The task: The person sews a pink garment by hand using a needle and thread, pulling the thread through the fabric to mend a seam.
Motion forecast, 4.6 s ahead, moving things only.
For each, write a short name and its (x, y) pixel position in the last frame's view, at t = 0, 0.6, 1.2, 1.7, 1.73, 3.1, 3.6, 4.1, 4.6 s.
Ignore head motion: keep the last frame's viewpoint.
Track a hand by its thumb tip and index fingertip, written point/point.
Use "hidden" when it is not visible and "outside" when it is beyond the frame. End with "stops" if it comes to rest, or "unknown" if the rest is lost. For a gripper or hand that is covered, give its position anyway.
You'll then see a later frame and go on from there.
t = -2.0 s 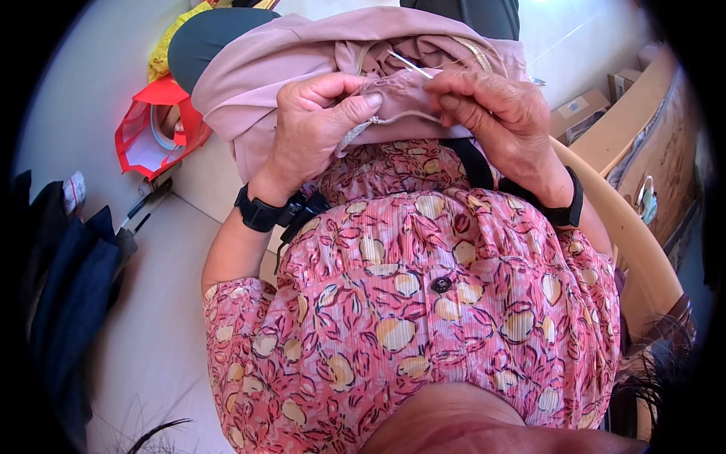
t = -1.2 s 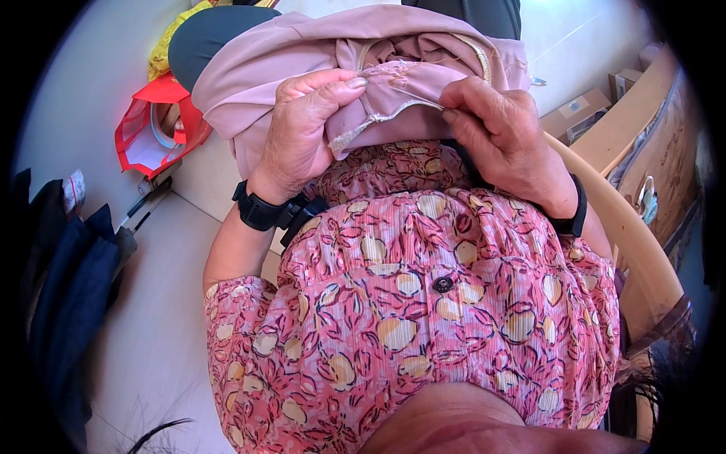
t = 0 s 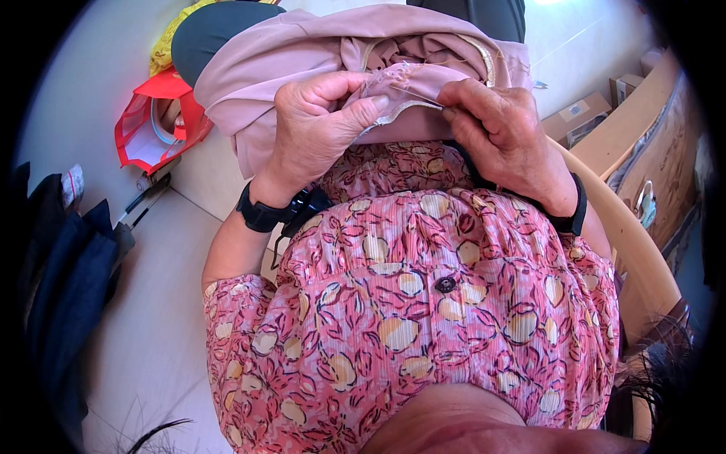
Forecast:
sewing needle with thread: (419, 96) (421, 104) (419, 98) (411, 77) (411, 77) (401, 64) (382, 69) stops
left hand: (383, 103)/(386, 83) (371, 127)/(382, 117) (358, 90)/(362, 83) (330, 67)/(354, 66) (332, 67)/(354, 66) (362, 101)/(367, 89) (369, 107)/(373, 97) (376, 108)/(384, 91) (391, 101)/(389, 83)
right hand: (455, 111)/(449, 102) (449, 116)/(447, 108) (455, 106)/(451, 96) (454, 90)/(445, 77) (452, 90)/(444, 77) (434, 94)/(411, 79) (415, 110)/(397, 97) (403, 66)/(405, 59) (398, 75)/(395, 84)

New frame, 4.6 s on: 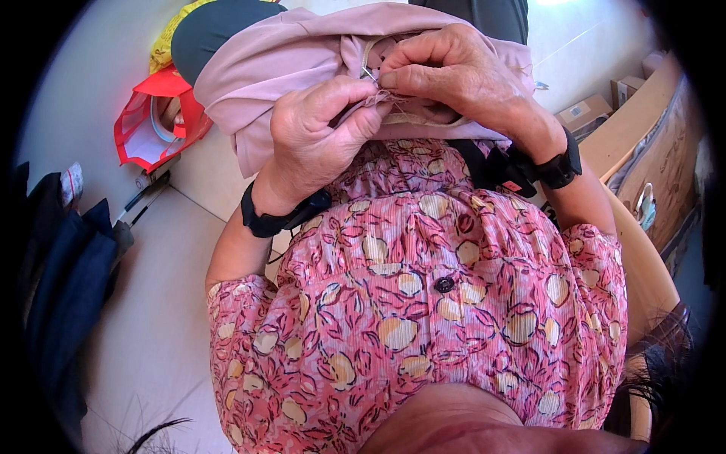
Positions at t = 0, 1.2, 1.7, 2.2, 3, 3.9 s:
pink garment: (363, 72) (357, 85) (359, 92) (406, 104) (454, 108) (472, 103)
sewing needle with thread: (370, 75) (536, 38) hidden hidden hidden (510, 117)
left hand: (381, 108)/(378, 91) (352, 90)/(370, 95) (351, 88)/(376, 98) (380, 51)/(421, 64) (447, 130)/(452, 103) (452, 153)/(478, 147)
right hand: (388, 82)/(386, 90) (540, 34)/(524, 18) (621, 78)/(614, 73) (670, 123)/(671, 122) (667, 92)/(663, 80) (538, 124)/(535, 115)

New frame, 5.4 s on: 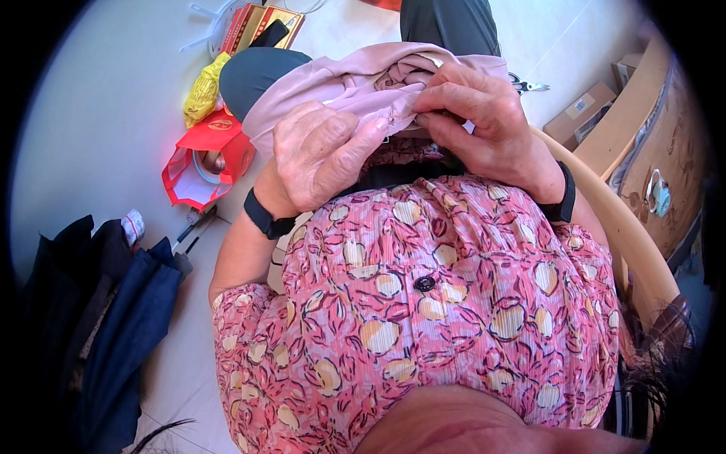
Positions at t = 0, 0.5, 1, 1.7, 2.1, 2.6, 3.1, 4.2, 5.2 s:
pink garment: (372, 94) (367, 95) (366, 95) (349, 98) (346, 101) (348, 101) (344, 110) (338, 121) (327, 112)
sewing needle with thread: (402, 112) (403, 111) (392, 107) (395, 108) (389, 118) (392, 120) (393, 119) (383, 127) (352, 88)
left hand: (364, 133)/(384, 121) (359, 156)/(377, 130) (360, 158)/(373, 133) (343, 146)/(369, 135) (342, 146)/(364, 137) (348, 147)/(366, 136) (345, 131)/(363, 130) (343, 126)/(358, 133) (311, 96)/(329, 92)
right hand: (431, 117)/(422, 102) (428, 110)/(423, 100) (407, 90)/(403, 78) (430, 113)/(428, 102) (427, 115)/(420, 107) (427, 116)/(421, 108) (406, 117)/(397, 118) (389, 121)/(382, 123) (379, 92)/(367, 69)

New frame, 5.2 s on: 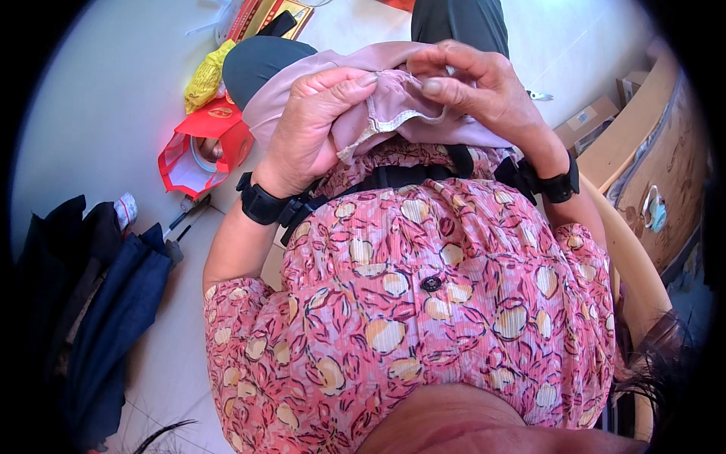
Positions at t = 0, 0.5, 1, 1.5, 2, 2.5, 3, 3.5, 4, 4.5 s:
pink garment: (377, 98) (374, 96) (384, 93) (369, 97) (369, 99) (364, 100) (362, 96) (363, 96) (342, 103) (336, 105)
sewing needle with thread: (404, 78) (396, 80) (466, 28) (656, 97) hidden hidden hidden (388, 83) (356, 106) (356, 106)
left hand: (363, 80)/(381, 79) (366, 85)/(384, 82) (403, 118)/(414, 107) (353, 103)/(372, 90) (346, 102)/(362, 94) (335, 98)/(350, 91) (330, 95)/(349, 85) (334, 94)/(357, 94) (319, 94)/(339, 98) (316, 99)/(333, 103)
right hand: (427, 86)/(413, 63) (420, 99)/(410, 79) (500, 4)/outside (627, 76)/(624, 66) (680, 125)/(677, 120) unknown

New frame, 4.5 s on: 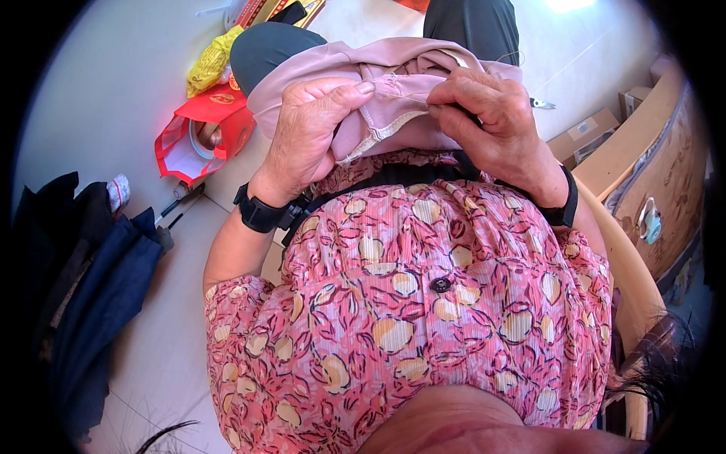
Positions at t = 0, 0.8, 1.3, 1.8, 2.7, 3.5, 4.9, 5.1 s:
pink garment: (385, 95) (384, 97) (391, 99) (399, 100) (404, 95) (376, 97) (404, 97) (405, 100)
sewing needle with thread: (408, 99) (403, 101) (403, 103) (396, 110) (423, 69) hidden (418, 82) (433, 105)
left hand: (364, 86)/(381, 92) (365, 89)/(378, 100) (377, 109)/(372, 123) (397, 122)/(392, 122) (408, 127)/(410, 115) (346, 94)/(365, 98) (395, 148)/(405, 134) (396, 156)/(406, 142)
right hand: (444, 107)/(439, 101) (437, 107)/(434, 102) (434, 109)/(430, 102) (413, 126)/(416, 115) (428, 65)/(429, 71) (597, 94)/(591, 93) (452, 92)/(439, 82) (461, 110)/(454, 102)

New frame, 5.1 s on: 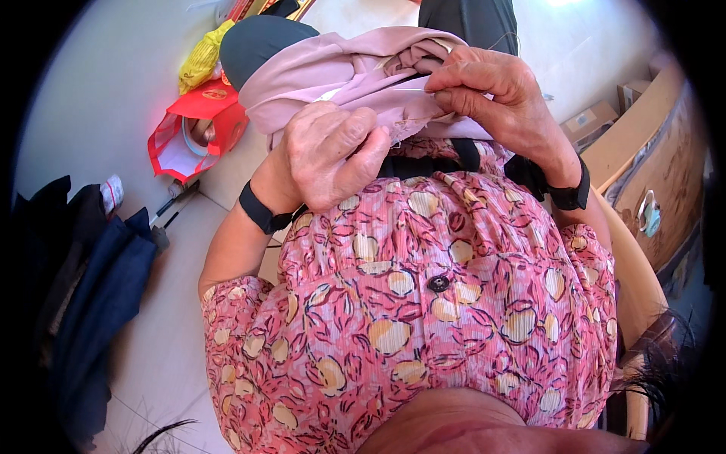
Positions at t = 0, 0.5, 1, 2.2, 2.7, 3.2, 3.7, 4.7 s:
pink garment: (377, 86) (378, 89) (370, 88) (366, 94) (367, 92) (368, 91) (371, 85) (363, 93)
sewing needle with thread: (411, 91) (423, 114) (416, 113) (411, 102) (407, 97) (404, 95) (383, 76) (604, 77)
left hand: (371, 152)/(379, 135) (371, 159)/(382, 140) (363, 158)/(373, 138) (368, 111)/(384, 110) (361, 96)/(376, 99) (365, 95)/(383, 95) (357, 83)/(371, 82) (363, 112)/(371, 113)
right hand: (444, 95)/(435, 86) (447, 114)/(440, 101) (441, 113)/(433, 98) (421, 99)/(415, 106) (422, 92)/(411, 96) (417, 94)/(406, 95) (433, 46)/(425, 32) (640, 71)/(625, 44)

